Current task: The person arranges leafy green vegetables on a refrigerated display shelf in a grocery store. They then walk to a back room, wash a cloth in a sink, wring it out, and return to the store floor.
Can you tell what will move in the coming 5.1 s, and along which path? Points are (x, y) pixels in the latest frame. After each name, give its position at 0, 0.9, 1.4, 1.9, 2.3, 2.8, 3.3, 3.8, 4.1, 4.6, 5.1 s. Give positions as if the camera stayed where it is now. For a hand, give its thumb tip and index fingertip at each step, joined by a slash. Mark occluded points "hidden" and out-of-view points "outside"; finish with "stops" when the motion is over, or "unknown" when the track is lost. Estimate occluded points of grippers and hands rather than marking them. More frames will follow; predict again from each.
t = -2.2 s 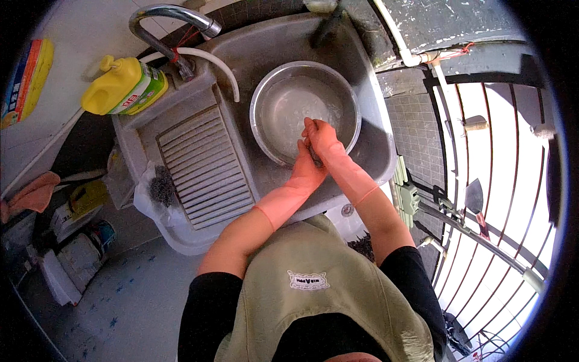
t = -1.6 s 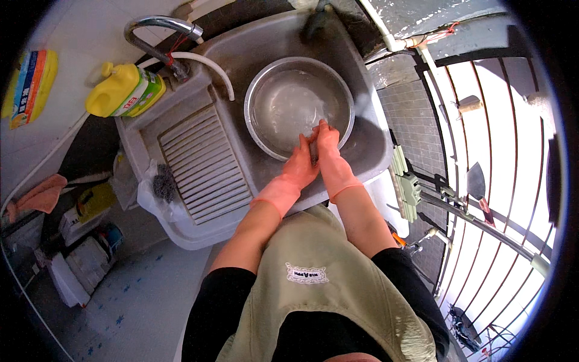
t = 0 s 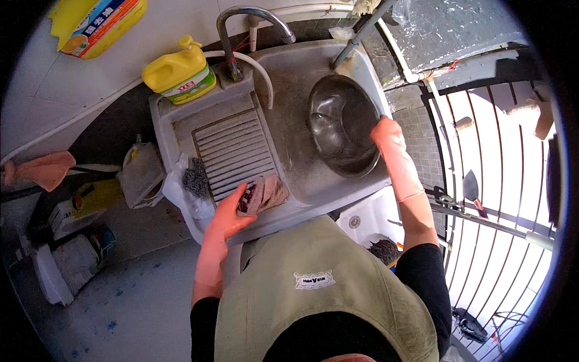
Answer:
pinkish-brown cloth: (263, 195) (251, 196) (251, 196) (251, 196) (251, 196) (262, 194) (167, 184) (199, 180) (272, 176) (406, 304) (377, 349)
stainless steel basin: (344, 125) (340, 115) (311, 108) (330, 123) (316, 137) (390, 137) (280, 154) (266, 174) (282, 194) hidden hidden
left hand: (255, 219)/(246, 184) (248, 68)/(232, 78) (229, 73)/(234, 84) (226, 69)/(229, 84) (252, 96)/(239, 99) (253, 209)/(248, 173) (161, 196)/(155, 169) (176, 179)/(196, 182) (255, 174)/(261, 154) (401, 299)/(406, 281) (383, 346)/(382, 338)
right hand: (377, 125)/(382, 123) (371, 151)/(370, 154) (334, 151)/(333, 152) (355, 152)/(359, 158) (340, 176)/(333, 176) (354, 171)/(333, 169) (316, 186)/(311, 192) (269, 191)/(276, 198) (306, 205)/(315, 182) (398, 319)/(403, 293) (377, 353)/(368, 344)

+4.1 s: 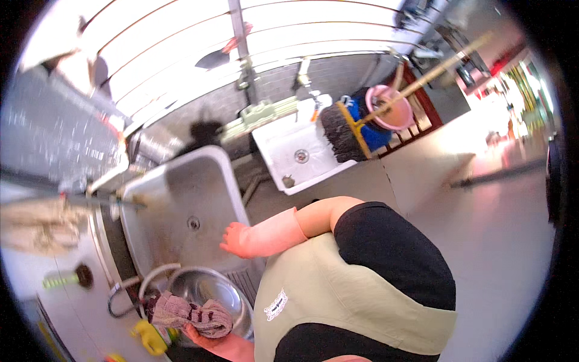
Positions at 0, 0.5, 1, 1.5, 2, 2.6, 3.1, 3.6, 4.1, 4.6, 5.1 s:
pinkish-brown cloth: (188, 314) (352, 148) (441, 138) (471, 142) (494, 142) (496, 116) (499, 115) (494, 93) (502, 94) stops
left hand: (186, 325)/(180, 312) (344, 155)/(325, 141) (438, 131)/(428, 130) (465, 131)/(460, 130) (493, 132)/(488, 134) (491, 101)/(487, 109) (500, 104)/(500, 109) (493, 81)/(490, 84) (503, 95)/(502, 95) (502, 91)/(500, 91) (502, 91)/(504, 91)
right hand: (242, 256)/(225, 244) (370, 163)/(343, 143) (448, 136)/(436, 145) (483, 147)/(477, 144) (502, 147)/(497, 144) (501, 116)/(496, 116) (502, 124)/(497, 124) (496, 102)/(493, 108) (502, 98)/(502, 100) (508, 94)/(505, 95) (509, 94)/(507, 94)

